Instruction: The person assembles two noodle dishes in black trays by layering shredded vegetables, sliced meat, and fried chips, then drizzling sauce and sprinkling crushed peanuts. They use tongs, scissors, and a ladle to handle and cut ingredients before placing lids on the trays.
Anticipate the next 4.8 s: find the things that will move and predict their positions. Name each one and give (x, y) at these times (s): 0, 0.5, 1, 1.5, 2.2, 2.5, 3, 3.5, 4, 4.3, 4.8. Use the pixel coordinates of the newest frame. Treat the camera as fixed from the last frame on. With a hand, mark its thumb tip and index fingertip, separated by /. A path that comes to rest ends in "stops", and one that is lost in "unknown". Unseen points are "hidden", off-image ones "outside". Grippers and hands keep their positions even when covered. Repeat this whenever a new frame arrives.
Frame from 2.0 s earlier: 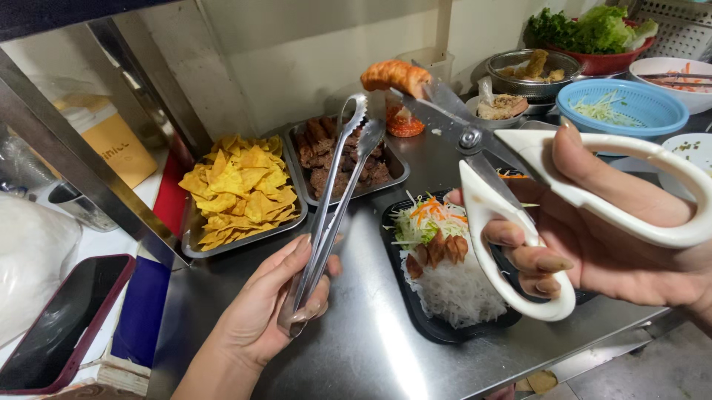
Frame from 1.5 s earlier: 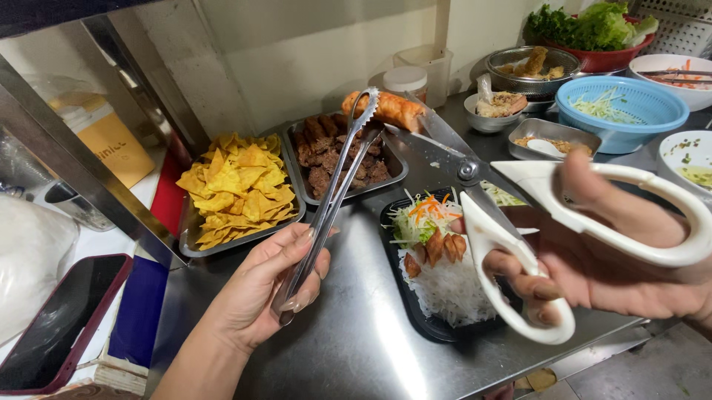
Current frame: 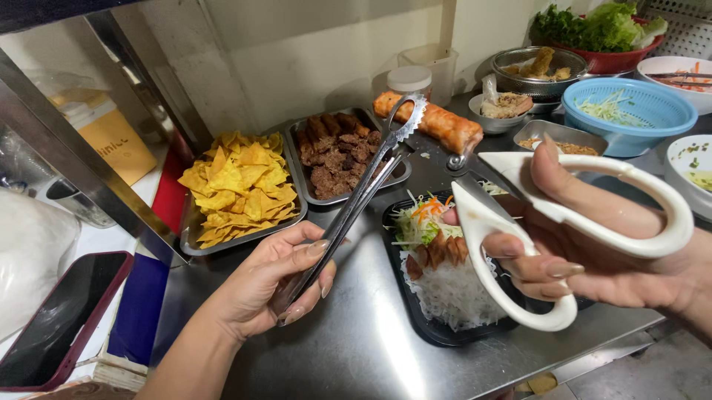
metal tongs: (354, 206) (360, 219) (318, 202) (318, 195) (422, 248) (375, 281) (354, 344) (395, 359) (379, 354) (377, 354) (370, 343)
white-handled kitchen scissors: (495, 194) (457, 188) (460, 222) (481, 239) (494, 286) (523, 283) (564, 326) (490, 355) (483, 373) (482, 365) (467, 354)
grilled pork sausage: (428, 121) (426, 134) (355, 173) (351, 163) (450, 216) (464, 212) (464, 248) (462, 276) (445, 276) (452, 281) (436, 268)
left hand: (318, 242)/(324, 245) (335, 247)/(338, 251) (314, 193)/(315, 206) (311, 192)/(311, 204) (378, 320)/(386, 300) (356, 332)/(341, 309) (317, 375)/(331, 390) outside (357, 380)/(364, 388) (355, 373)/(362, 382) (347, 360)/(359, 372)
right hand: (540, 140)/(468, 207) (470, 146)/(424, 201) (469, 186)/(440, 233) (491, 206)/(454, 251) (497, 277)/(478, 308) (535, 287)/(512, 302) (596, 310)/(538, 332) (502, 336)/(471, 357) (494, 344)/(461, 369) (488, 336)/(465, 366) (485, 333)/(455, 370)

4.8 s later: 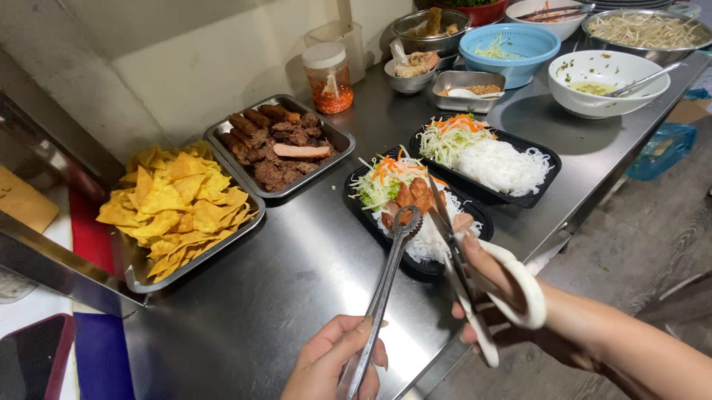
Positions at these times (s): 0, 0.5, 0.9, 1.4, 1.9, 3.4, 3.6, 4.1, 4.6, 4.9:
metal tongs: (380, 298) (380, 295) (374, 294) (378, 294) (374, 297) (365, 293) (360, 300) (357, 294) (354, 256) (366, 244)
white-handled kitchen scissors: (467, 270) (476, 275) (478, 270) (465, 273) (471, 284) (471, 286) (481, 288) (583, 277) (577, 275) (533, 229)
grilled pork sausage: (416, 210) (419, 209) (417, 212) (416, 213) (410, 213) (406, 227) (402, 232) hidden hidden hidden
left hand: (366, 320)/(378, 328) (364, 314)/(379, 323) (357, 310)/(370, 318) (361, 313)/(375, 324) (362, 318)/(371, 330) (344, 313)/(350, 330) (348, 311)/(351, 329) (347, 325)/(333, 328) (342, 293)/(328, 305) (356, 275)/(343, 287)
right hand: (477, 245)/(460, 289) (476, 246)/(460, 289) (468, 252)/(466, 289) (466, 257)/(456, 292) (463, 266)/(456, 300) (466, 280)/(465, 310) (465, 283)/(481, 328) (572, 284)/(594, 307) (561, 299)/(595, 289) (542, 263)/(568, 233)

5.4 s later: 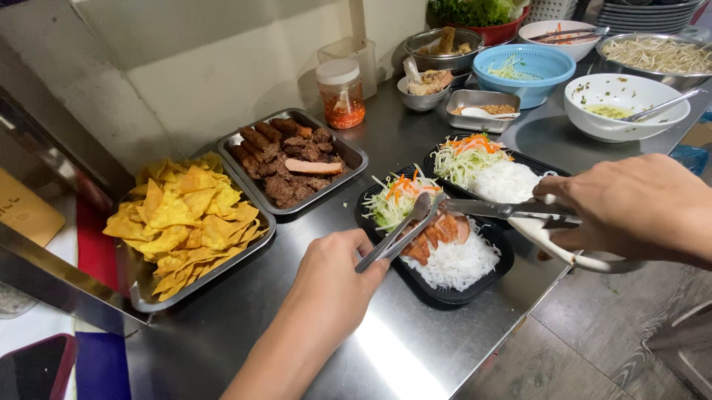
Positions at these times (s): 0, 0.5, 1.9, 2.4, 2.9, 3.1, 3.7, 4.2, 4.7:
metal tongs: (400, 233) (301, 178) (426, 300) (340, 319) (336, 312) (340, 313) (378, 319) (364, 320) (363, 317)
white-handled kitchen scissors: (528, 219) (532, 179) (471, 272) (518, 236) (531, 238) (521, 245) (488, 276) (491, 286) (481, 280)
grilled pork sausage half: (313, 167) (313, 167) (425, 209) (414, 184) (423, 206) (425, 215) (420, 220) stops
left hand: (386, 260)/(369, 263) (293, 200)/(279, 208) (428, 331)/(436, 341) (313, 349)/(344, 354) (303, 340)/(323, 351) (306, 352)/(318, 358) (363, 368)/(372, 369) (341, 348)/(351, 355) (341, 341)/(355, 351)
right hand: (551, 244)/(556, 195) (531, 211)/(546, 154) (484, 270)/(454, 296) (541, 227)/(516, 262) (556, 223)/(520, 263) (542, 228)/(509, 265) (500, 256)/(474, 297) (491, 268)/(470, 292) (489, 261)/(465, 301)

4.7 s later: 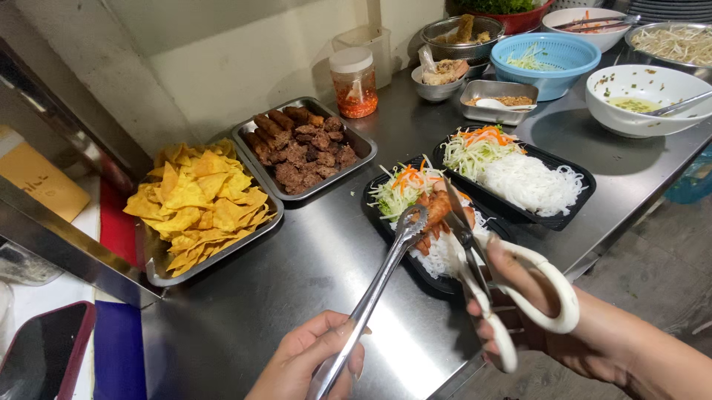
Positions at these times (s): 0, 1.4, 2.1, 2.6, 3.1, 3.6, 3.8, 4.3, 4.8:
metal tongs: (367, 300) (358, 295) (380, 305) (380, 304) (483, 244) (502, 252) (499, 252) (506, 246) (491, 259)
white-handled kitchen scissors: (485, 269) (493, 270) (488, 271) (497, 286) (556, 231) (570, 223) (561, 223) (575, 227) (579, 230)
grilled pork sausage half: (432, 211) (424, 206) (430, 217) (423, 222) (514, 151) (505, 178) (495, 182) (510, 175) (512, 187)
left hand: (345, 322)/(358, 332) (331, 317)/(353, 327) (356, 325)/(373, 335) (361, 328)/(377, 337) (468, 268)/(471, 273) (503, 285)/(506, 293) (506, 290)/(505, 296) (506, 278)/(510, 286) (485, 293)/(487, 300)
right hand: (494, 250)/(469, 289) (497, 255)/(482, 280) (496, 247)/(473, 292) (498, 264)/(476, 293) (573, 199)/(533, 248) (568, 196)/(554, 239) (564, 214)/(555, 244) (583, 214)/(565, 243) (590, 212)/(564, 238)

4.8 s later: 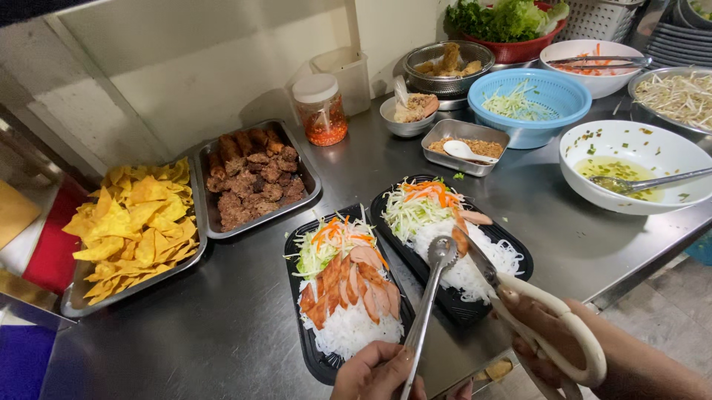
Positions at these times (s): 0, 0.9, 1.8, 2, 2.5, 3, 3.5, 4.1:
metal tongs: (423, 317) (408, 295) (214, 153) (213, 157) (288, 206) (342, 240) (346, 240) (356, 234)
white-handled kitchen scissors: (512, 306) (549, 304) (443, 251) (444, 252) (424, 223) (454, 218) (452, 217) (443, 210)
grilled pork sausage: hidden hidden hidden hidden (319, 117) (378, 120) (381, 118) (390, 132)
left hand: (405, 355)/(410, 361) (402, 334)/(384, 323) (211, 150)/(208, 158) (201, 161)/(200, 170) (268, 218)/(282, 231) (320, 261)/(338, 273) (329, 265)/(344, 275) (342, 255)/(348, 266)
right hand: (522, 291)/(500, 310) (563, 289)/(526, 308) (437, 243)/(442, 273) (439, 244)/(442, 268) (492, 188)/(397, 254) (554, 152)/(402, 237) (533, 155)/(408, 235) (479, 146)/(411, 222)

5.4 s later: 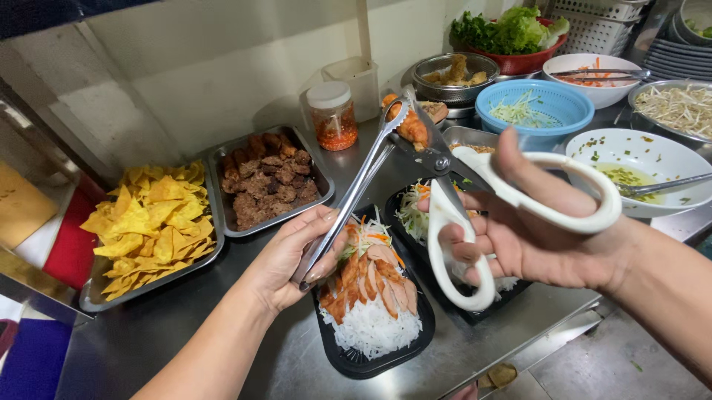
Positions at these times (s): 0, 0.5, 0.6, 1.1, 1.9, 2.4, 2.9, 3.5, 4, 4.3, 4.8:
metal tongs: (353, 194) (358, 202) (358, 202) (362, 212) (219, 214) (237, 224) (353, 207) (429, 242) (377, 256) (388, 268) (432, 307)
white-handled kitchen scissors: (469, 187) (464, 179) (464, 178) (469, 176) (441, 211) (446, 222) (498, 248) (528, 294) (556, 272) (563, 266) (522, 292)
grilled pork sausage: (405, 122) (416, 122) (415, 124) (421, 134) (258, 194) (266, 193) (390, 168) (469, 217) (490, 203) (478, 201) (479, 228)
left hand: (330, 217)/(335, 223) (338, 223)/(344, 230) (338, 224)/(343, 230) (346, 232)/(353, 234) (215, 212)/(209, 224) (230, 225)/(225, 237) (323, 250)/(319, 237) (391, 298)/(396, 285) (357, 276)/(354, 285) (360, 275)/(365, 288) (411, 327)/(404, 335)
right hand: (514, 132)/(444, 189) (491, 128)/(431, 183) (485, 126)/(422, 189) (487, 119)/(423, 176) (451, 173)/(414, 225) (449, 186)/(420, 238) (538, 212)/(462, 261) (537, 255)/(513, 310) (563, 273)/(547, 290) (569, 261)/(544, 280) (521, 265)/(500, 299)

